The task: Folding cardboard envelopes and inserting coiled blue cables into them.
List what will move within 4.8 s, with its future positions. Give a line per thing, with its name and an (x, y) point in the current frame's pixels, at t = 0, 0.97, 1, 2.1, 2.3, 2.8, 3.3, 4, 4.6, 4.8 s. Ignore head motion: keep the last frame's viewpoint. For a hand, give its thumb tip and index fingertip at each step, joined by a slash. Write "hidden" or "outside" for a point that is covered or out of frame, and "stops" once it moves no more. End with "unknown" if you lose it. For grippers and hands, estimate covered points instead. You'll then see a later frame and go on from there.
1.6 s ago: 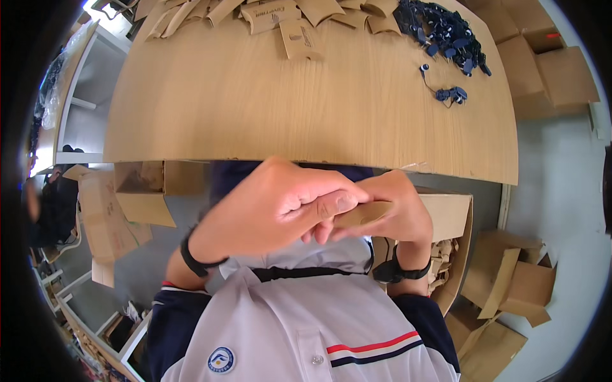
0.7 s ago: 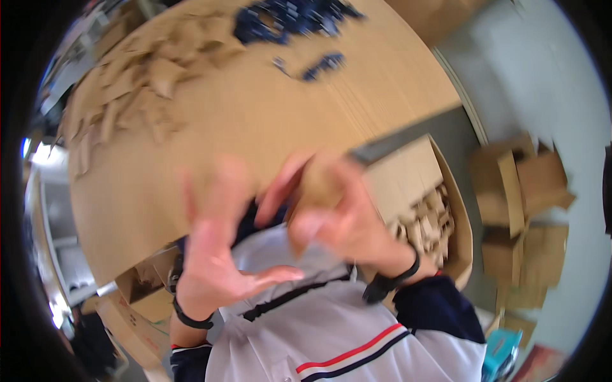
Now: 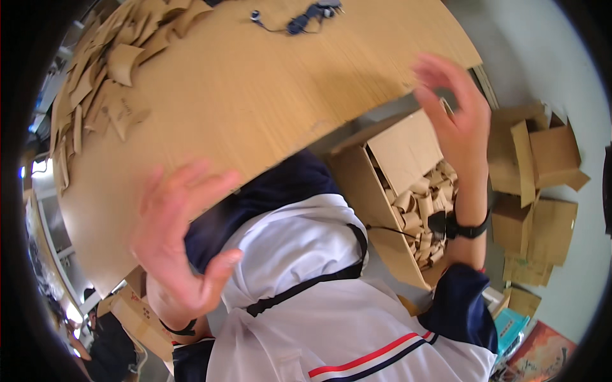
coiled blue earphone cable: (306, 19) (270, 124) (277, 122) (193, 74) outside hidden hidden (132, 14) (263, 202) (135, 178)
brown cardboard pillow envelope: (126, 113) (126, 113) (126, 113) (126, 113) (118, 132) (103, 182) (97, 229) (151, 266) (134, 275) (132, 287)
left hand: (243, 244)/(214, 181) (192, 212)/(179, 157) (180, 220)/(184, 163) (102, 152)/(64, 136) (127, 125)/(110, 100) (118, 194)/(102, 177) (107, 242)/(92, 217) (186, 269)/(140, 235) (167, 281)/(135, 251) (164, 287)/(119, 256)

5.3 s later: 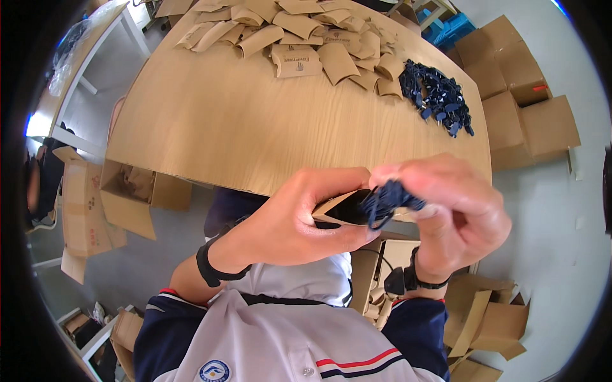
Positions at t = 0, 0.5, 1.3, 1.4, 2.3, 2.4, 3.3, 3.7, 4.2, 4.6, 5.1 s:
brown cardboard pillow envelope: (344, 209) (333, 190) (345, 156) (348, 152) (364, 211) (366, 218) (368, 237) (390, 170) (354, 220) (370, 178) (392, 157)
left hand: (364, 238)/(373, 212) (355, 216)/(360, 206) (340, 123)/(385, 150) (341, 119)/(390, 146) (374, 222)/(384, 213) (386, 202)/(403, 168) (373, 239)/(371, 185) (354, 213)/(374, 195) (326, 219)/(391, 167) (367, 178)/(383, 156) (375, 175)/(384, 160)
right hand: (430, 207)/(418, 175) (347, 210)/(340, 187) (337, 200)/(355, 172) (340, 199)/(362, 172) (430, 172)/(409, 158) (416, 197)/(368, 194) (327, 243)/(331, 212) (369, 196)/(365, 157) (380, 205)/(375, 186) (396, 184)/(394, 187) (367, 193)/(390, 180)

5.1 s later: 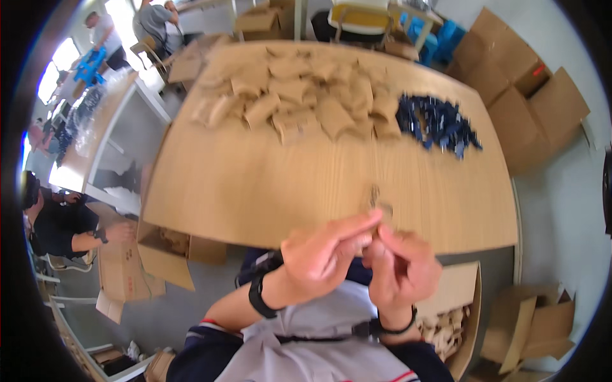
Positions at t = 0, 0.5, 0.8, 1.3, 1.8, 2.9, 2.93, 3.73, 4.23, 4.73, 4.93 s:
brown cardboard pillow envelope: (377, 210) (381, 273) (366, 306) (420, 292) (462, 277) hidden hidden hidden hidden hidden hidden
pile of blue earphone cables: (437, 122) (437, 122) (437, 122) (437, 122) (437, 122) (440, 136) (441, 140) (448, 157) stops
coiled blue earphone cable: hidden hidden hidden hidden hidden hidden hidden (442, 121) (454, 81) (447, 126) (416, 169)
left hand: (364, 228)/(372, 213) (366, 263)/(376, 260) (374, 285)/(382, 287) (383, 305)/(389, 294) (403, 311)/(414, 307) (337, 300)/(358, 319) (336, 299)/(356, 319) (309, 334)/(319, 337) (306, 360)/(290, 356) (447, 180)/(433, 121) (403, 176)/(403, 159)
right hand: (365, 242)/(380, 229) (351, 263)/(360, 245) (371, 327)/(339, 290) (389, 324)/(367, 275) (472, 286)/(473, 258) (426, 140)/(426, 128) (428, 147)/(427, 133) (436, 124)/(435, 112) (461, 60)/(461, 59) (497, 96)/(494, 81) (449, 185)/(464, 147)

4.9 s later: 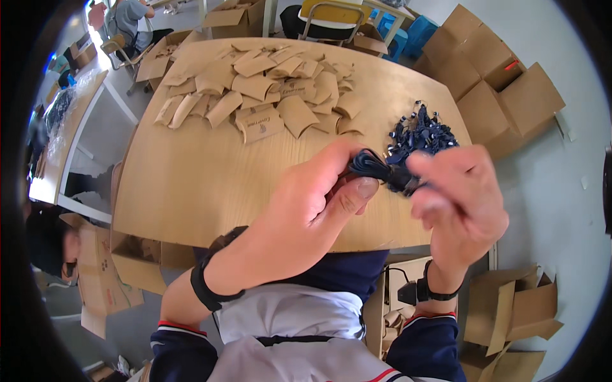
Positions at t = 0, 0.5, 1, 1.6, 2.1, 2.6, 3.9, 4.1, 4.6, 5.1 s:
brown cardboard pillow envelope: (259, 123) (259, 123) (259, 123) (260, 128) (336, 241) (314, 241) (313, 244) (307, 249) (312, 268) (303, 274)
coiled blue earphone cable: (381, 170) (354, 220) (390, 212) (408, 137) (364, 128) (379, 202) (327, 168) (320, 215) (266, 196) (287, 220)
left hand: (367, 178)/(368, 160) (354, 230)/(336, 223) (344, 225)/(342, 218) (249, 147)/(252, 129) (343, 251)/(349, 222) (341, 258)/(340, 234) (339, 258)/(339, 240) (336, 256)/(335, 239) (340, 267)/(341, 252) (329, 279)/(336, 255)
right hand: (416, 186)/(433, 147) (359, 258)/(380, 238) (382, 217)/(390, 195) (419, 129)/(427, 104) (414, 150)/(384, 47) (405, 191)/(410, 93) (370, 160)/(322, 83) (370, 205)/(309, 124) (294, 168)/(251, 138) (299, 203)/(283, 192)

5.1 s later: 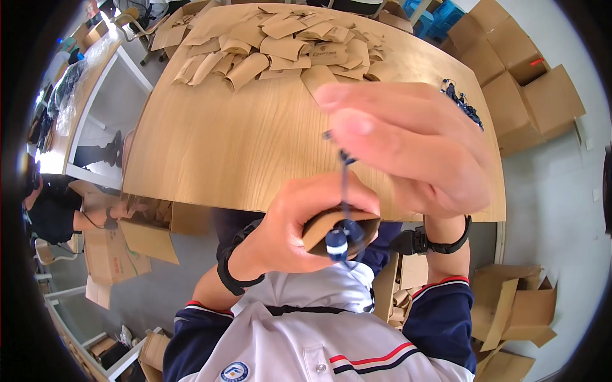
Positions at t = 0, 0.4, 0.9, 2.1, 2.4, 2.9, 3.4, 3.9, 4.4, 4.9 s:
brown cardboard pillow envelope: (337, 233) (336, 214) (328, 206) (325, 183) (335, 157) (358, 156) (370, 197) (361, 222) (363, 207) (372, 225)
coiled blue earphone cable: (342, 158) (383, 226) (348, 201) hidden hidden hidden hidden hidden hidden hidden
left hand: (360, 243)/(372, 214) (363, 238)/(365, 208) (356, 224)/(358, 195) (342, 205)/(348, 197) (319, 123)/(370, 133) (350, 183)/(358, 165) (328, 243)/(338, 222) (340, 239)/(336, 205) (355, 203)/(327, 201) (351, 228)/(358, 167)
right hand: (351, 144)/(349, 118) (385, 223)/(413, 222) (359, 205)/(348, 186) (360, 181)/(362, 166) (341, 189)/(350, 160) (374, 188)/(378, 175) (364, 200)/(330, 192) (339, 250)/(324, 243) (322, 216)/(338, 181) (333, 238)/(339, 206)

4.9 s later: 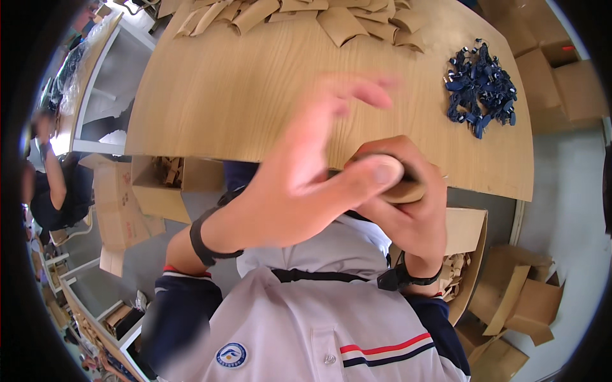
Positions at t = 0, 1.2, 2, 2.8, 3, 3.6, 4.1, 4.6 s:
brown cardboard pillow envelope: (397, 183) hidden (412, 188) (403, 232) (396, 232) hidden hidden hidden
left hand: (370, 186)/(381, 107) (420, 162)/(423, 148) (386, 169)/(395, 155) (394, 258)/(396, 249) (406, 236)/(396, 186) (369, 168)/(381, 107) (342, 168)/(358, 125) (331, 169)/(356, 149)
right hand: (348, 197)/(356, 157) (415, 166)/(420, 172) (398, 173)/(412, 147) (387, 297)/(354, 246) (424, 239)/(345, 228) (488, 268)/(497, 276) (500, 163)/(500, 153) (482, 68)/(477, 53)

